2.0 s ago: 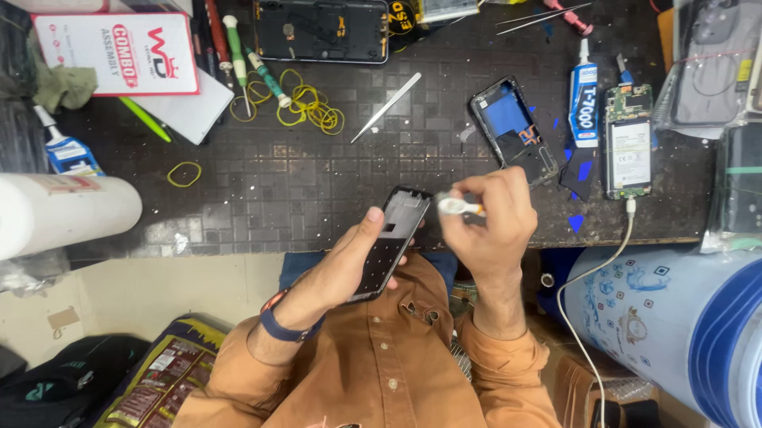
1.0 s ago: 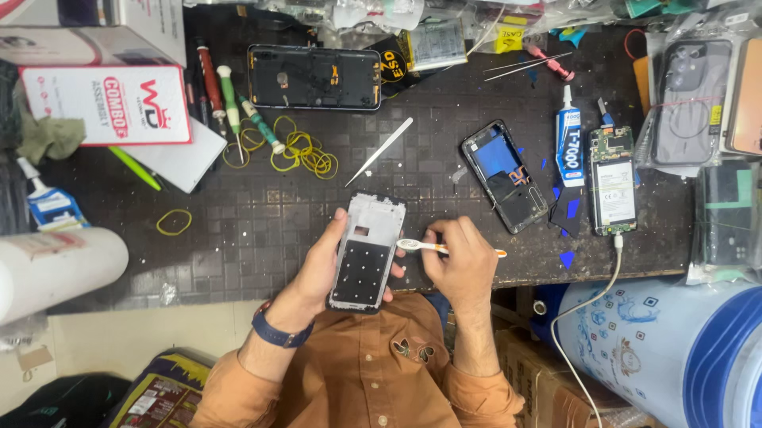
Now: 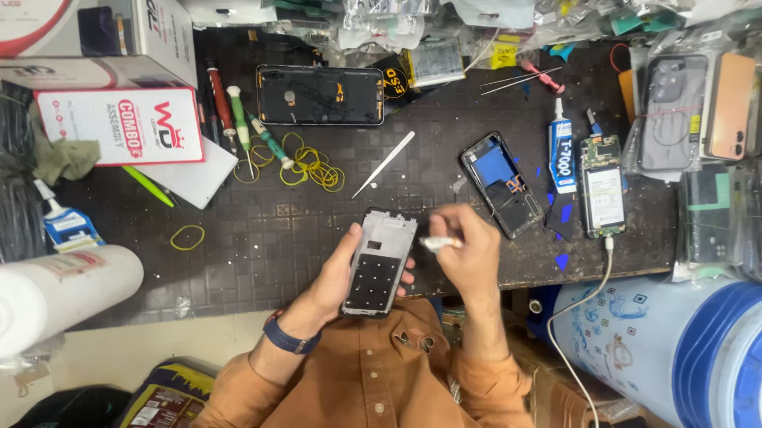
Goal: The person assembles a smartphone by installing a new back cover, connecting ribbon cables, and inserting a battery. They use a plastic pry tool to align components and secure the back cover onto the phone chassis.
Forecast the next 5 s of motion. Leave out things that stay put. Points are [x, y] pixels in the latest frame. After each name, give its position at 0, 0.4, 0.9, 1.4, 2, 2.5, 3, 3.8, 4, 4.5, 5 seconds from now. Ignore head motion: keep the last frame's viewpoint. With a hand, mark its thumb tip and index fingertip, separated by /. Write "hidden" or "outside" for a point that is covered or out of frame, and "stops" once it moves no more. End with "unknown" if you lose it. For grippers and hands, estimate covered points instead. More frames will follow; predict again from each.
phone chassis with exposed circuitry: [380, 263] [385, 274] [390, 275] [381, 271] [357, 250] [398, 256] [420, 257] [456, 252] [456, 252] [462, 239] [433, 241]
white and orange toothbrush: [455, 243] [405, 176] [331, 181] [449, 221] [418, 210] [393, 195] stops
left hand: [352, 224]/[405, 239] [366, 238]/[413, 258] [369, 237]/[419, 260] [352, 230]/[410, 251] [299, 235]/[369, 202] [356, 247]/[378, 219] [391, 270]/[401, 255] [425, 307]/[411, 287] [429, 307]/[417, 287] [411, 280]/[418, 269] [403, 258]/[439, 258]
right hand: [431, 216]/[438, 211] [384, 185]/[379, 170] [313, 190]/[303, 172] [446, 229]/[442, 204] [420, 206]/[411, 187] [424, 294]/[432, 261] [464, 272]/[491, 234] [481, 241]/[499, 200] [480, 237]/[497, 205] [482, 227]/[502, 193] [449, 226]/[455, 196]

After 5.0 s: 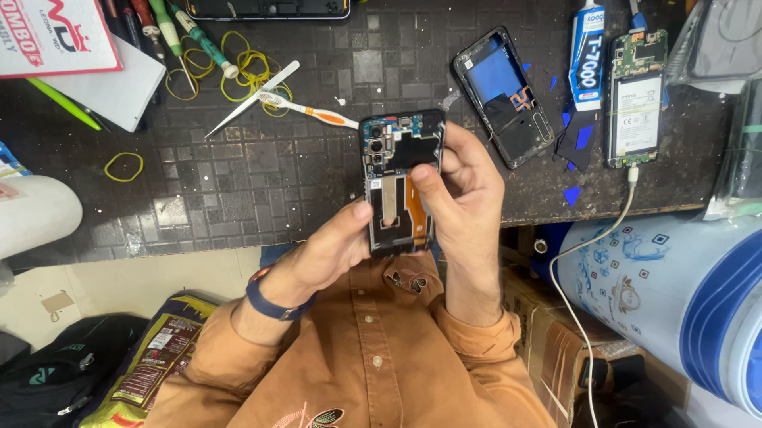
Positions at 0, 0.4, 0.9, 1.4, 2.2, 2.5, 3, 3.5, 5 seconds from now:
phone chassis with exposed circuitry: [401, 181] [365, 161] [345, 157] [349, 159] [321, 149] [315, 140] [328, 138] [319, 147] [412, 180]
left hand: [362, 202]/[412, 201] [300, 187]/[388, 142] [286, 213]/[367, 125] [292, 215]/[370, 130] [261, 211]/[348, 123] [260, 201]/[343, 115] [269, 185]/[355, 118] [347, 174]/[355, 155] [216, 133]/[168, 105]
right hand: [418, 163]/[430, 125] [402, 185]/[445, 148] [375, 200]/[388, 187] [374, 199]/[383, 194] [365, 210]/[376, 206] [353, 211]/[374, 180] [360, 212]/[367, 206] [385, 220]/[390, 207] [462, 195]/[472, 172]

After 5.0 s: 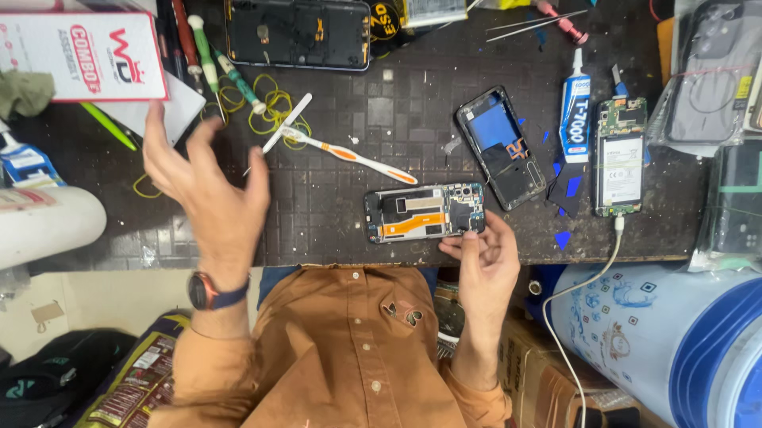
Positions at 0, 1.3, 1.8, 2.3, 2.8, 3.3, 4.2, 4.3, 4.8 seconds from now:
phone chassis with exposed circuitry: [425, 213] [440, 207] stops
orange and white Youcon packet: hidden hidden hidden [635, 50] [388, 250] [326, 287] [271, 123] [273, 116] [273, 116]
replacement display panel with ribbon cable: hidden hidden hidden hidden hidden [420, 254] [460, 231] [465, 227] [475, 217]
left hand: [251, 158]/[216, 131] [398, 242]/[390, 192] [406, 239]/[390, 186] [410, 210]/[400, 165] [418, 304]/[391, 190] [366, 349]/[332, 221] [272, 165]/[190, 134] [279, 165]/[173, 148] [419, 230]/[385, 168]

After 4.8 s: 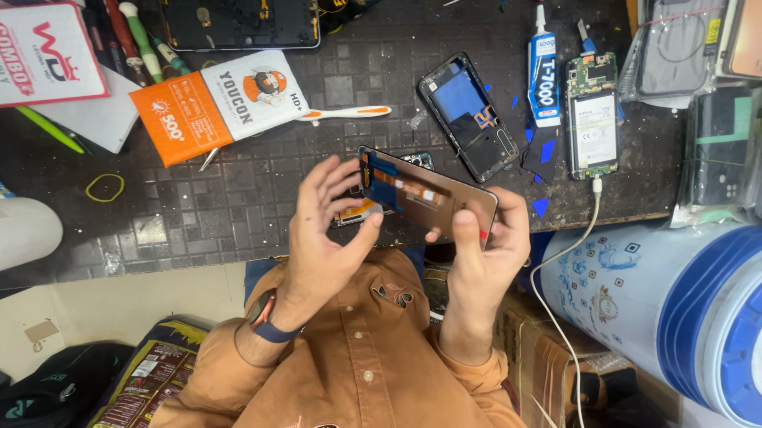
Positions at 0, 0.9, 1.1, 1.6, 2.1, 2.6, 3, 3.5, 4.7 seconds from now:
replacement display panel with ribbon cable: [429, 197] [427, 208] [411, 207] [355, 243] [356, 309] [368, 315] [371, 316] [365, 309] [368, 303]
small blue adhesive liner strip: hidden [309, 155] [307, 153] [302, 148] [381, 214] [396, 223] [400, 224] [413, 234] [393, 212]
left hand: [375, 216]/[330, 155] [337, 192]/[329, 165] [329, 189]/[329, 164] [290, 180]/[343, 160] [348, 241]/[373, 229] [371, 251]/[393, 249] [376, 253]/[399, 250] [377, 259]/[373, 210] [381, 261]/[400, 227]
right hand: [463, 209]/[480, 192] [477, 232]/[481, 217] [458, 241]/[455, 220] [385, 293]/[391, 262] [419, 276]/[438, 251] [400, 231]/[407, 189] [404, 231]/[407, 195] [404, 241]/[411, 220] [397, 218]/[407, 217]

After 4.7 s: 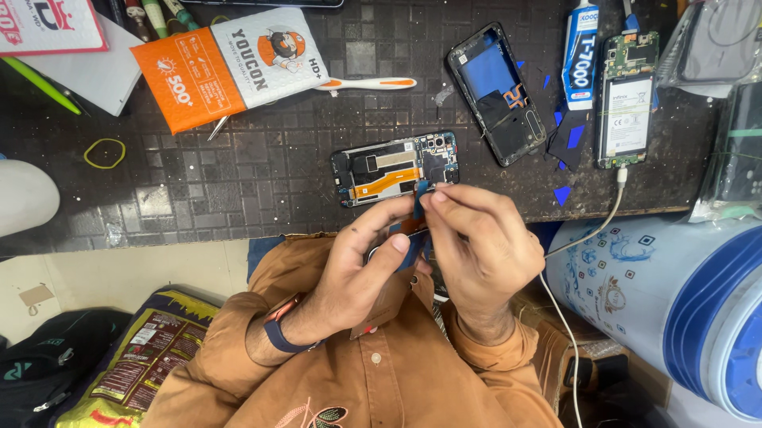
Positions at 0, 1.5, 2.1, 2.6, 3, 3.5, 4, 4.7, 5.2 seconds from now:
replacement display panel with ribbon cable: [389, 282] [376, 275] [373, 275] [374, 274] [373, 273] [372, 277] [377, 270] [381, 293] [368, 289]
small blue adhesive liner strip: [423, 188] [408, 218] [403, 223] [396, 223] hidden hidden hidden hidden hidden
left hand: [404, 240]/[424, 204] [364, 211]/[398, 188] [363, 214]/[392, 187] [360, 209]/[385, 182] [358, 207]/[387, 182] [355, 200]/[386, 168] [356, 198]/[372, 177] [381, 248]/[387, 221] [370, 242]/[390, 227]
right hand: [425, 195]/[439, 194] [416, 228]/[422, 226] [420, 213]/[427, 211] [410, 224]/[412, 223] [529, 91]/[537, 89] outside [417, 195]/[432, 176] [443, 190]/[446, 178] [423, 171]/[425, 160]

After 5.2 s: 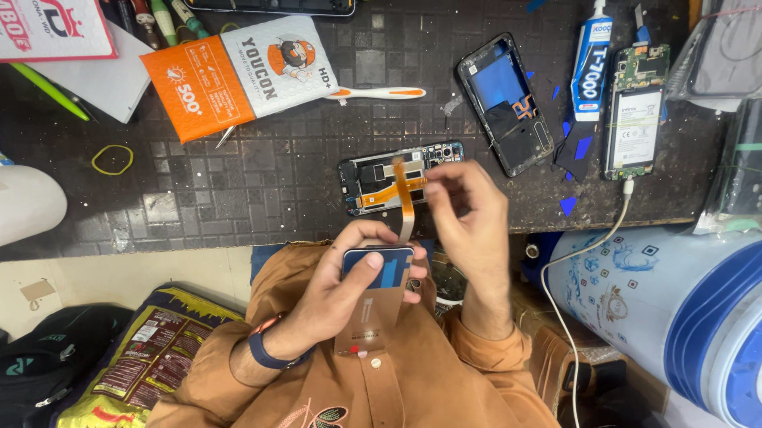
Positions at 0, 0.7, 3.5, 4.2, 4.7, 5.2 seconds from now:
replacement display panel with ribbon cable: [373, 300] [380, 294] [404, 279] [396, 270] stops
blue utility knife: hidden hidden hidden [636, 288] [550, 259] [528, 268]
left hand: [376, 254]/[395, 238] [377, 245]/[402, 230] [390, 214]/[431, 216] [382, 208]/[418, 195] [381, 214]/[421, 209] [380, 211]/[414, 206]
right hand: [430, 183]/[432, 172] [415, 169]/[416, 149] unknown

